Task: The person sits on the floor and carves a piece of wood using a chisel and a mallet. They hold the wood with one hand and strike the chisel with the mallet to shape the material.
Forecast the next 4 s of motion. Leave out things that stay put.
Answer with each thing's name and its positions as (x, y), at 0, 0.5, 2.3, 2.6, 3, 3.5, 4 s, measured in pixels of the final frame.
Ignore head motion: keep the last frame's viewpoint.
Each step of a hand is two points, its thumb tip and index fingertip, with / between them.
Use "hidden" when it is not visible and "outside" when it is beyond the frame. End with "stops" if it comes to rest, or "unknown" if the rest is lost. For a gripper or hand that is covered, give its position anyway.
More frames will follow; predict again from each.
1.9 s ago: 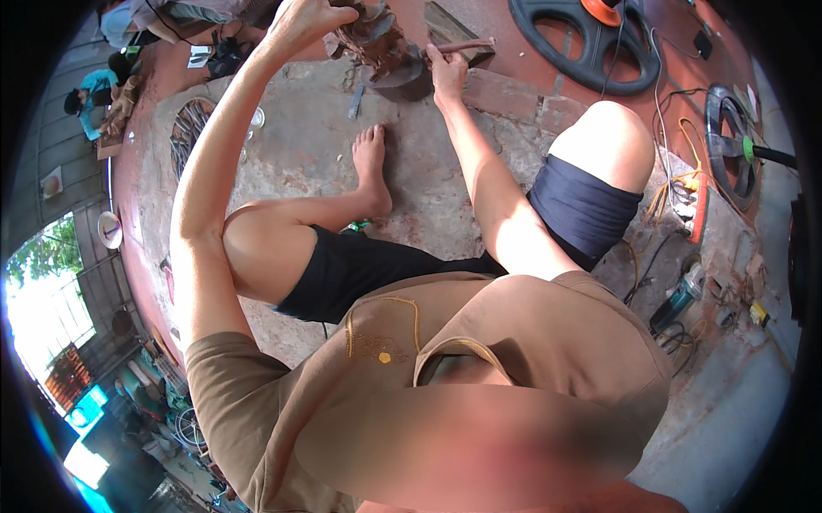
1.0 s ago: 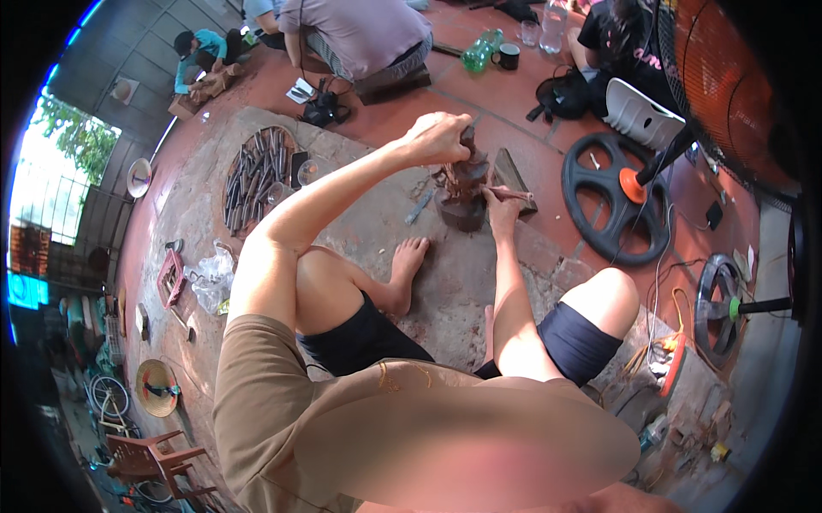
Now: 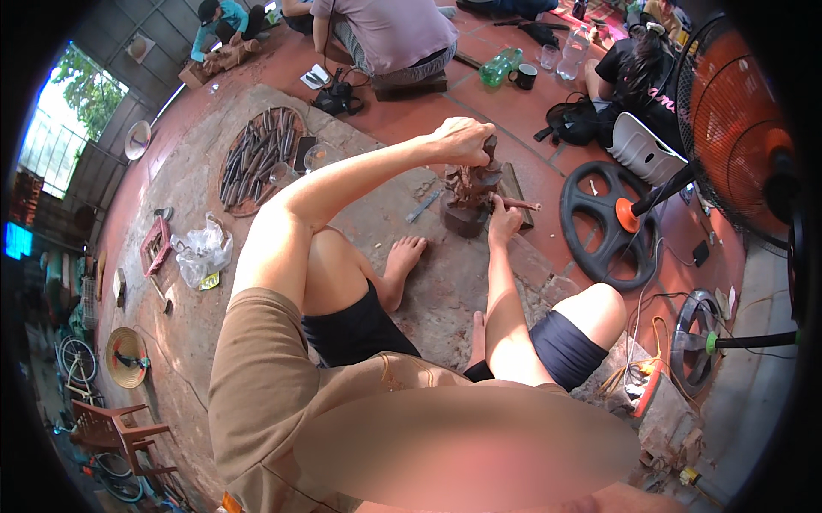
left hand: (479, 157)/(475, 141) (484, 152)/(475, 135) (499, 155)/(506, 145) stops

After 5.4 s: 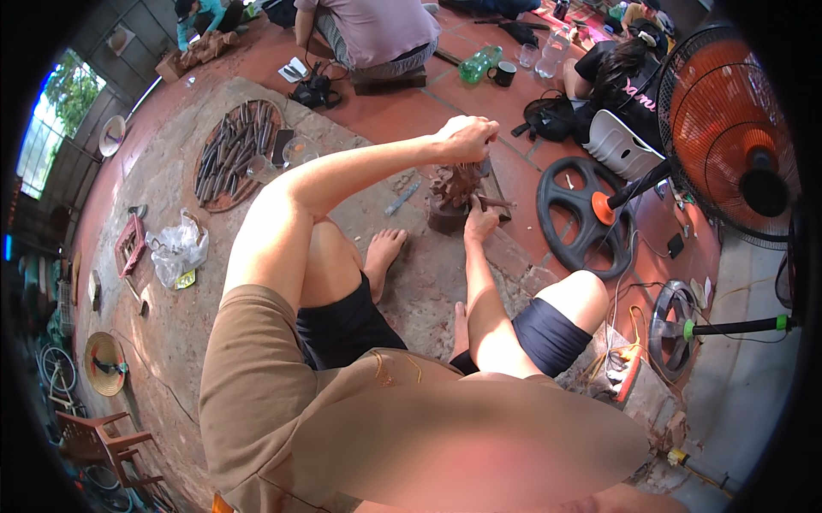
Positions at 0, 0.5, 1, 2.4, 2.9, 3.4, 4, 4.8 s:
carved wooden statue: (455, 189) (453, 188) (450, 186) (475, 186) (469, 185) (470, 186) (456, 168) (450, 161)
wood-handled chisel: (491, 201) (500, 206) (479, 201) (512, 209) (500, 207) (496, 210) (470, 217) (470, 197)
left hand: (482, 149)/(490, 138) (482, 148)/(490, 137) (477, 145)/(483, 135) (494, 147)/(493, 135) (489, 145)/(488, 134) (491, 144)/(487, 133) (468, 120)/(472, 112) (459, 111)/(460, 107)
right hand: (473, 196)/(479, 197) (480, 196)/(483, 195) (462, 198)/(470, 193) (495, 197)/(495, 202) (484, 201)/(484, 203) (484, 201)/(485, 203) (460, 208)/(461, 210) (461, 191)/(460, 189)

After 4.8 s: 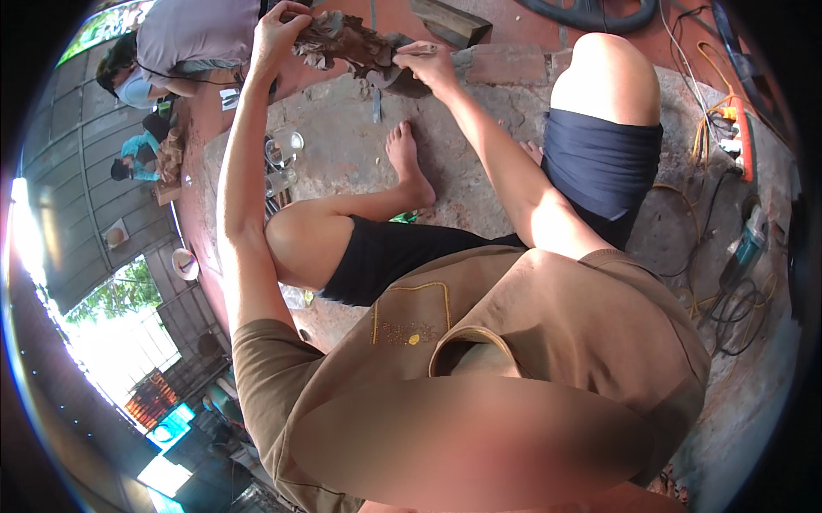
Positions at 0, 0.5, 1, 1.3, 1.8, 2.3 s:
wood-handled chisel: (414, 51) (422, 47) (422, 46) (442, 40) (438, 39) (448, 42)
left hand: (305, 16)/(305, 11) (318, 17)/(317, 10) (324, 13)/(313, 15) stops
right hand: (398, 57)/(397, 54) (408, 58)/(410, 52) (406, 58)/(410, 52) (422, 44)/(427, 43) (421, 44)/(423, 42) (429, 44)/(431, 44)

